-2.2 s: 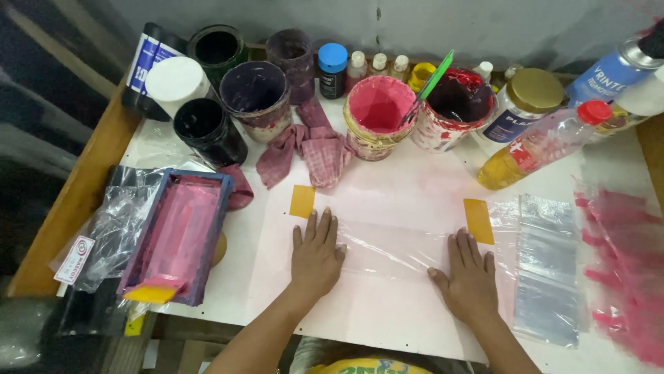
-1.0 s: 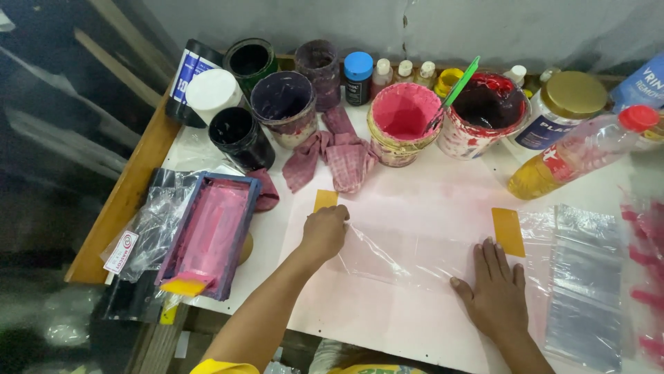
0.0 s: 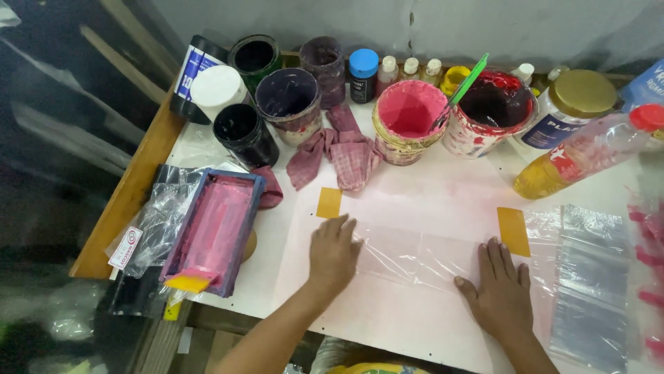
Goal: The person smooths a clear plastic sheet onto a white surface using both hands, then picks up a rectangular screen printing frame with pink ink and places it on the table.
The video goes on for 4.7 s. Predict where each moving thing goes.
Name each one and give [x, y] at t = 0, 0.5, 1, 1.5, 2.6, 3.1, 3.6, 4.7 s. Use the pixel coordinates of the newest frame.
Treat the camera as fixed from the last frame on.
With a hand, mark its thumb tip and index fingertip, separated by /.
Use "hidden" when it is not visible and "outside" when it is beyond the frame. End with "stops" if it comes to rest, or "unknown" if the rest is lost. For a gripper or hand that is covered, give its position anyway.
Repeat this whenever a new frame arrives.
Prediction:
left hand: [361, 242]/[354, 223] [383, 310]/[352, 257] [335, 252]/[322, 252] [338, 259]/[328, 260] [362, 306]/[339, 267] [337, 258]/[324, 259] [332, 256]/[333, 264] [332, 262]/[329, 254]

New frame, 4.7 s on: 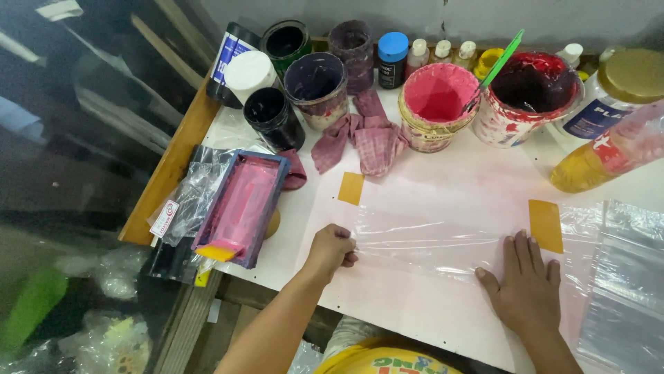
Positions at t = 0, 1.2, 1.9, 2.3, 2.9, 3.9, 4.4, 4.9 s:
left hand: [352, 243]/[350, 236] [347, 243]/[353, 240] [377, 279]/[362, 249] [400, 265]/[388, 233] [373, 215]/[370, 214] [403, 253]/[392, 216] [399, 250]/[392, 216] [415, 260]/[413, 229]
right hand: [482, 267]/[509, 239] [482, 268]/[510, 239] [484, 269]/[512, 241] [483, 269]/[512, 240] [482, 269]/[511, 239] [521, 271]/[555, 247] [492, 282]/[517, 252] [478, 283]/[501, 249]

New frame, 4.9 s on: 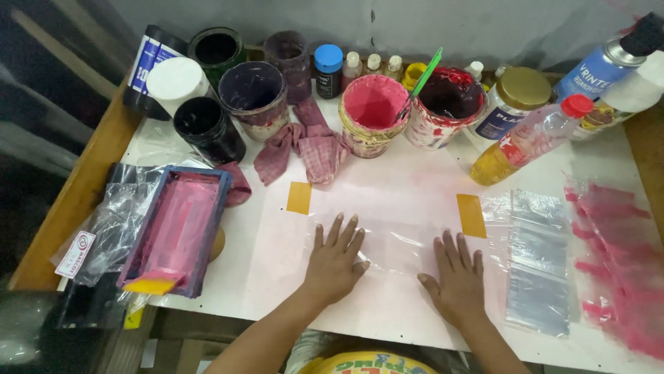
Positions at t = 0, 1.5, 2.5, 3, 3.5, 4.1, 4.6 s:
blue screen printing frame with pink ink and yellow squeegee: [176, 231] [176, 231] [187, 229] [180, 233] [200, 228] [376, 240] [422, 250]
left hand: [366, 261]/[361, 231] [328, 244]/[327, 228] [124, 235]/[129, 228] [119, 252]/[135, 238] [135, 250]/[153, 235] [333, 254]/[338, 249] [395, 260]/[394, 248]
right hand: [422, 273]/[437, 239] [434, 261]/[450, 241] [220, 269]/[222, 236] [199, 275]/[209, 236] [239, 270]/[236, 229] [413, 288]/[417, 254] [466, 289]/[463, 266]

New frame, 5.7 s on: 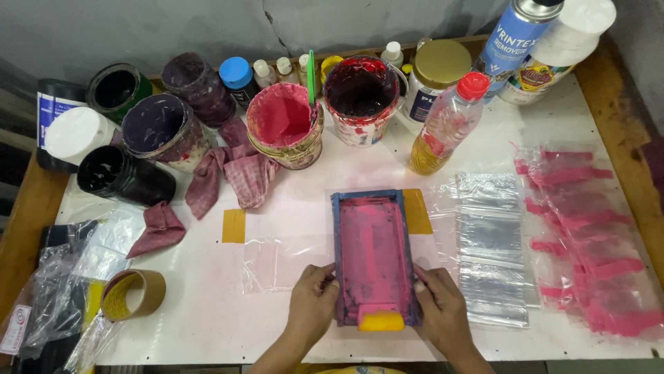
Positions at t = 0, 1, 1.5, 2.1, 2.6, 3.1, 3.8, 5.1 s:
blue screen printing frame with pink ink and yellow squeegee: [375, 258] [372, 258] [386, 260] [391, 262] [395, 262] stops
left hand: [334, 281]/[337, 263] [330, 283]/[336, 264] [343, 286]/[351, 265] [348, 289]/[358, 268] [351, 290]/[359, 269] [352, 290]/[362, 268] [353, 293]/[362, 267] [356, 294]/[362, 269]
right hand: [419, 286]/[414, 264] [417, 287]/[411, 265] [431, 286]/[425, 264] [438, 287]/[433, 269] [442, 287]/[436, 268] [443, 288]/[438, 268] stops

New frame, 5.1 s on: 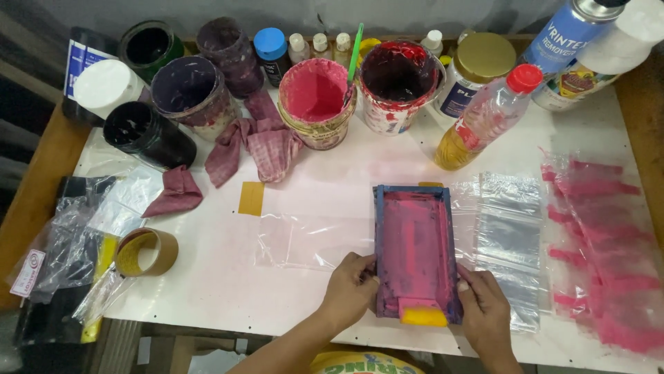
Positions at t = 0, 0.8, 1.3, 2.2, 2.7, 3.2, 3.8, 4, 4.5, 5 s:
left hand: [372, 277]/[379, 254] [372, 280]/[381, 255] [372, 280]/[382, 255] [374, 279]/[381, 254] [375, 280]/[382, 255] [376, 279]/[379, 255] [376, 279]/[380, 255] [375, 279]/[378, 255] [377, 275]/[376, 255] [351, 263]/[351, 243]
right hand: [462, 285]/[458, 265] [461, 284]/[459, 265] [461, 284]/[458, 264] [460, 284]/[458, 264] [459, 284]/[456, 263] [460, 284]/[457, 263] [458, 285]/[457, 263] [458, 284]/[457, 263] [458, 285]/[457, 264] [503, 286]/[503, 268]

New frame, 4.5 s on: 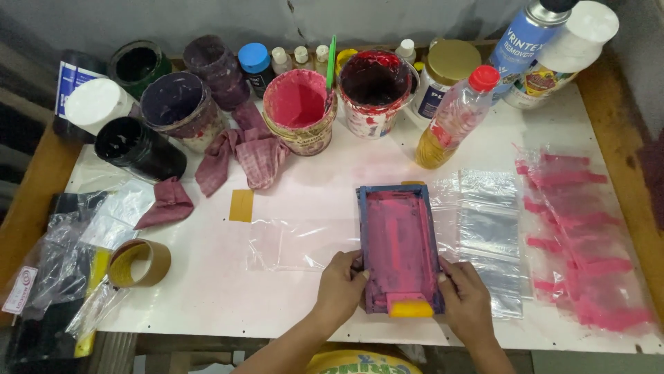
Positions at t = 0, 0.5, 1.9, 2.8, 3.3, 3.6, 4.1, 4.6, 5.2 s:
stack of shiny clear plastic bags: [489, 242] [489, 242] [489, 242] [487, 242] [480, 238] [481, 239] [480, 230] [483, 228] [481, 220]
left hand: [364, 270]/[363, 251] [338, 260]/[337, 240] [350, 275]/[366, 263] [350, 275]/[365, 262] [349, 275]/[365, 262] [351, 275]/[366, 262] [351, 275]/[366, 262] [353, 276]/[366, 263] [335, 265]/[332, 239]
right hand: [441, 276]/[440, 256] [483, 273]/[482, 256] [469, 278]/[467, 253] [494, 304]/[523, 299] [493, 297]/[513, 280] [469, 310]/[500, 283] [480, 297]/[482, 275] [491, 310]/[494, 284] [474, 295]/[484, 279]

